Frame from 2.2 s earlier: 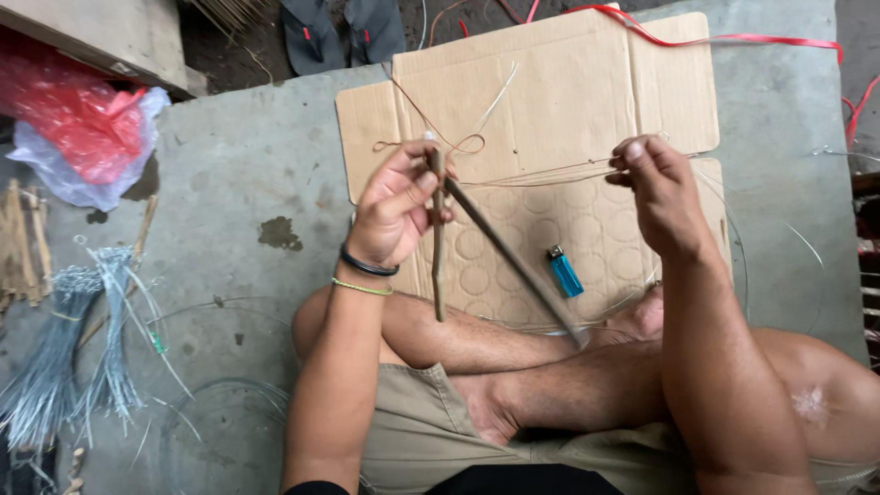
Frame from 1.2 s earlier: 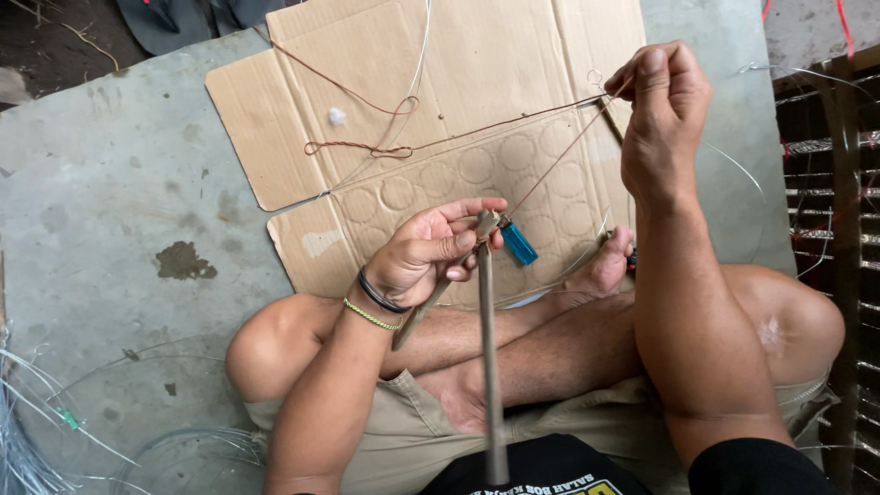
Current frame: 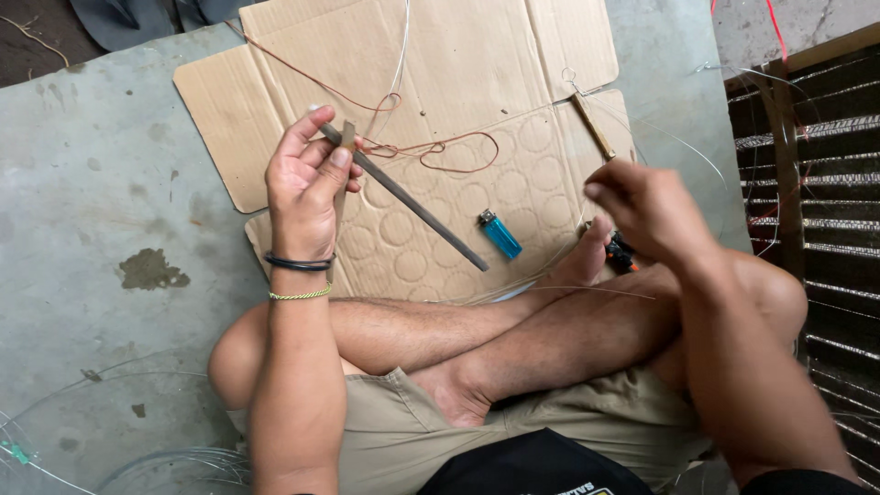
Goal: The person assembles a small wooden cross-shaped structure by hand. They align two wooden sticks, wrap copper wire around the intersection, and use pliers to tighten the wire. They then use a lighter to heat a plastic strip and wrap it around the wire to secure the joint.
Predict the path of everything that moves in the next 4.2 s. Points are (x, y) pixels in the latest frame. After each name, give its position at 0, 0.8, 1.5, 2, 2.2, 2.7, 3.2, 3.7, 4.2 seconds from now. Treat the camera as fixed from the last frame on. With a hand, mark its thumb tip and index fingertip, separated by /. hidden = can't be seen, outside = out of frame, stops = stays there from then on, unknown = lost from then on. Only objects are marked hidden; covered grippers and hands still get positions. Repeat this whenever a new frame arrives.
pair of crossed wooden sticks: (385, 183) (406, 223) (429, 235) (469, 284) (464, 284) (481, 274) (480, 253) (485, 249) (497, 276)
length of copper wire: (461, 151) (464, 155) (467, 148) (482, 146) (495, 145) (484, 149) stops
left hand: (346, 153)/(328, 112) (372, 176)/(370, 130) (405, 187)/(405, 144) (463, 223)/(481, 186) (460, 220)/(478, 184) (469, 225)/(476, 191) (462, 211)/(458, 179) (468, 213)/(460, 179) (472, 212)/(480, 182)
right hand: (589, 189)/(594, 186) (494, 233)/(493, 210) (509, 193)/(504, 186) (489, 216)/(473, 165) (496, 203)/(490, 210) (515, 203)/(519, 216) (502, 207)/(498, 218) (481, 227)/(478, 214) (492, 215)/(499, 223)

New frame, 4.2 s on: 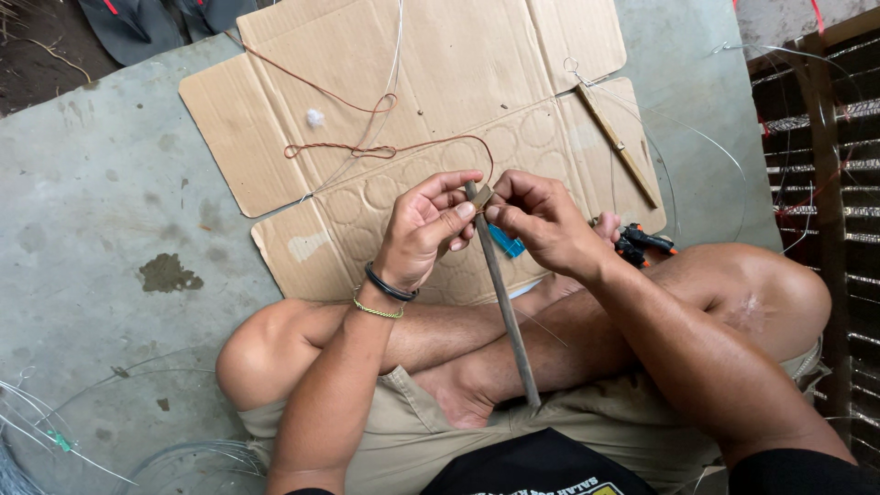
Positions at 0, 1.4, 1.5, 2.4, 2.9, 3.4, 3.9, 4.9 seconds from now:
pair of crossed wooden sticks: (496, 272) (471, 282) (468, 280) (340, 232) (326, 289) (548, 232) (537, 234) (518, 238)
length of copper wire: (483, 144) (482, 142) (483, 142) (471, 179) (550, 162) hidden hidden (514, 265)
left hand: (469, 207)/(479, 176) (461, 214)/(470, 193) (457, 210)/(469, 186) (361, 166)/(370, 151) (338, 187)/(338, 165) (501, 170)/(483, 151) unknown
right hand: (492, 210)/(499, 218) (499, 205)/(486, 198) (506, 197)/(492, 182) outside (721, 349)/(723, 339) (458, 251)/(449, 238) (447, 244)/(437, 230) (625, 168)/(624, 147)

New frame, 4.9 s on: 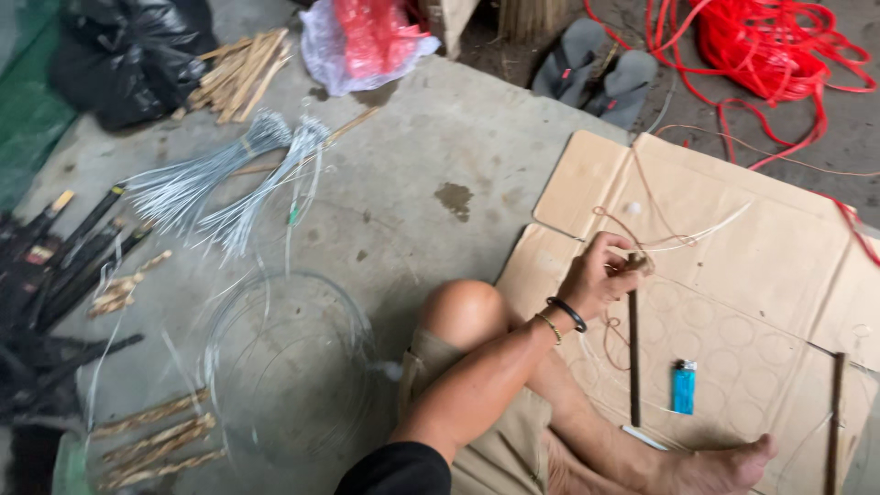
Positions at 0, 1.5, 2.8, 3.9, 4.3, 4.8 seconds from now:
pair of crossed wooden sticks: (634, 323) (656, 319) (691, 332) (698, 331) (694, 332) (688, 329)
length of copper wire: (615, 341) (703, 307) (701, 302) (709, 304) stops
black and orange cutting pliers: hidden (718, 326) (725, 324) (728, 327) (724, 324) (744, 310)
left hand: (639, 277)/(627, 250) (688, 279)/(680, 264) (691, 290)/(686, 267) (698, 295)/(691, 267) (697, 292)/(691, 266) (692, 287)/(687, 264)
right hand: (758, 334)/(765, 323) (705, 343)/(709, 336) (697, 345)/(699, 338) (681, 352)/(685, 343) (683, 351)/(694, 344) (690, 339)/(699, 341)

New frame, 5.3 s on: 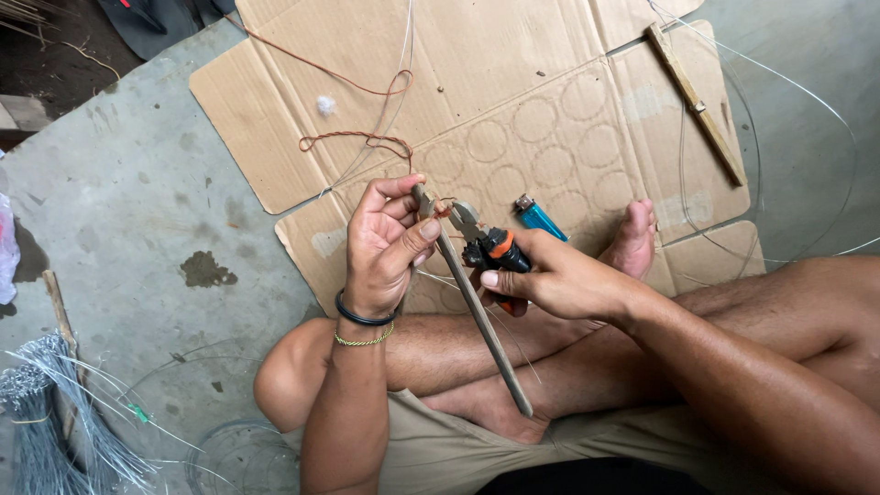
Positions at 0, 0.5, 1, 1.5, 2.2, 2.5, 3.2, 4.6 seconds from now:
pair of crossed wooden sticks: (462, 279) (463, 282) (442, 267) (435, 272) (424, 271) (417, 282) (420, 291) (470, 314)
length of copper wire: (459, 245) (458, 242) (461, 236) (520, 210) (548, 73) stops
black and orange cutting pliers: (495, 247) (490, 247) (522, 236) (569, 142) (565, 150) stops
blue lighter: (539, 219) (539, 219) (539, 219) (539, 219) (521, 274) (536, 259) (584, 213) (510, 196)
translucent white plastic stick: (537, 300) (537, 300) (537, 300) (537, 300) (537, 300) (529, 275) (503, 198) (479, 221)
left hand: (434, 224)/(418, 181) (431, 222)/(418, 180) (405, 212)/(387, 175) (402, 218)/(383, 177) (393, 223)/(376, 180) (384, 226)/(376, 181) (385, 228)/(396, 180) (439, 242)/(454, 204)
right hand: (482, 279)/(480, 276) (479, 278)/(481, 270) (512, 261)/(512, 246) (566, 173)/(593, 127) (530, 286)/(519, 267) (523, 317)/(510, 311) (532, 226)/(535, 210) (496, 209)/(500, 151)

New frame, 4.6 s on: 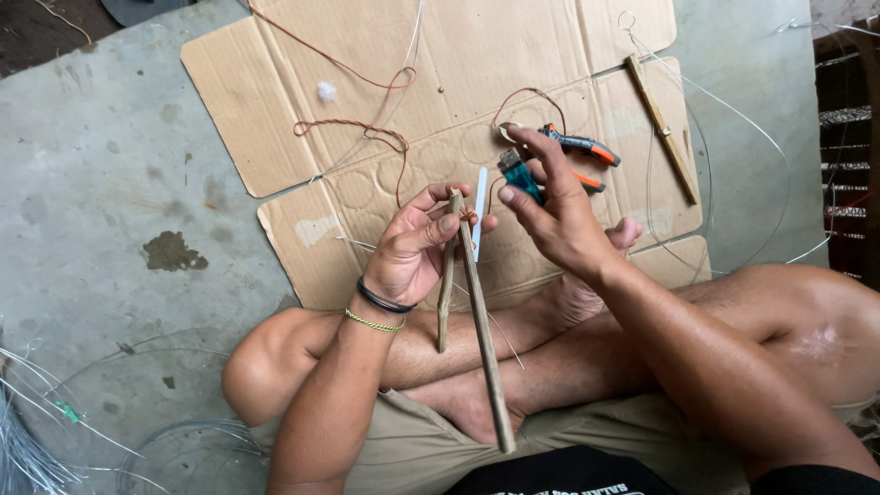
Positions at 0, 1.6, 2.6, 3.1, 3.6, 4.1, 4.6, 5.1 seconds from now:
pair of crossed wooden sticks: (474, 292) (484, 313) stops
blue lighter: (520, 177) (509, 196) stops
left hand: (450, 219)/(463, 189) (473, 234)/(479, 196) stops
right hand: (503, 194)/(508, 142) (515, 172)/(500, 210) (514, 172)/(500, 206) stops

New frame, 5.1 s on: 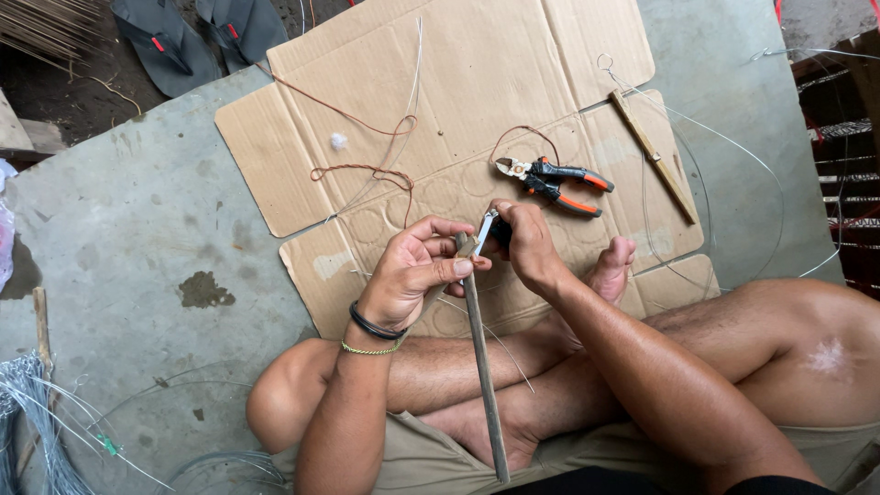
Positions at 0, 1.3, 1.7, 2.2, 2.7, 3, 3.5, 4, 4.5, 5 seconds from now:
pair of crossed wooden sticks: (478, 337) (475, 277) (485, 281) (487, 294) (466, 331) (440, 323) (429, 322) (436, 322) (462, 326) (493, 326)
translucent white plastic stick: (483, 235) (546, 235) (517, 258) (511, 254) (507, 262) (492, 284) (525, 231) (520, 219) (522, 224) (527, 224)
left hand: (465, 264)/(469, 231) (438, 251)/(418, 204) (450, 263)/(426, 214) (454, 274)/(437, 217) (425, 270)/(436, 213) (417, 255)/(445, 208) (408, 252)/(443, 204) (414, 249)/(444, 205) (438, 258)/(463, 213) (454, 262)/(465, 214)
right hand: (508, 204)/(496, 235) (512, 244)/(516, 224) (488, 266)/(488, 244) (483, 264)/(483, 240) (478, 275)/(478, 251) (473, 280)/(470, 262) (505, 246)/(507, 230) (494, 245)/(503, 198) (488, 250)/(502, 202) (491, 250)/(509, 199)

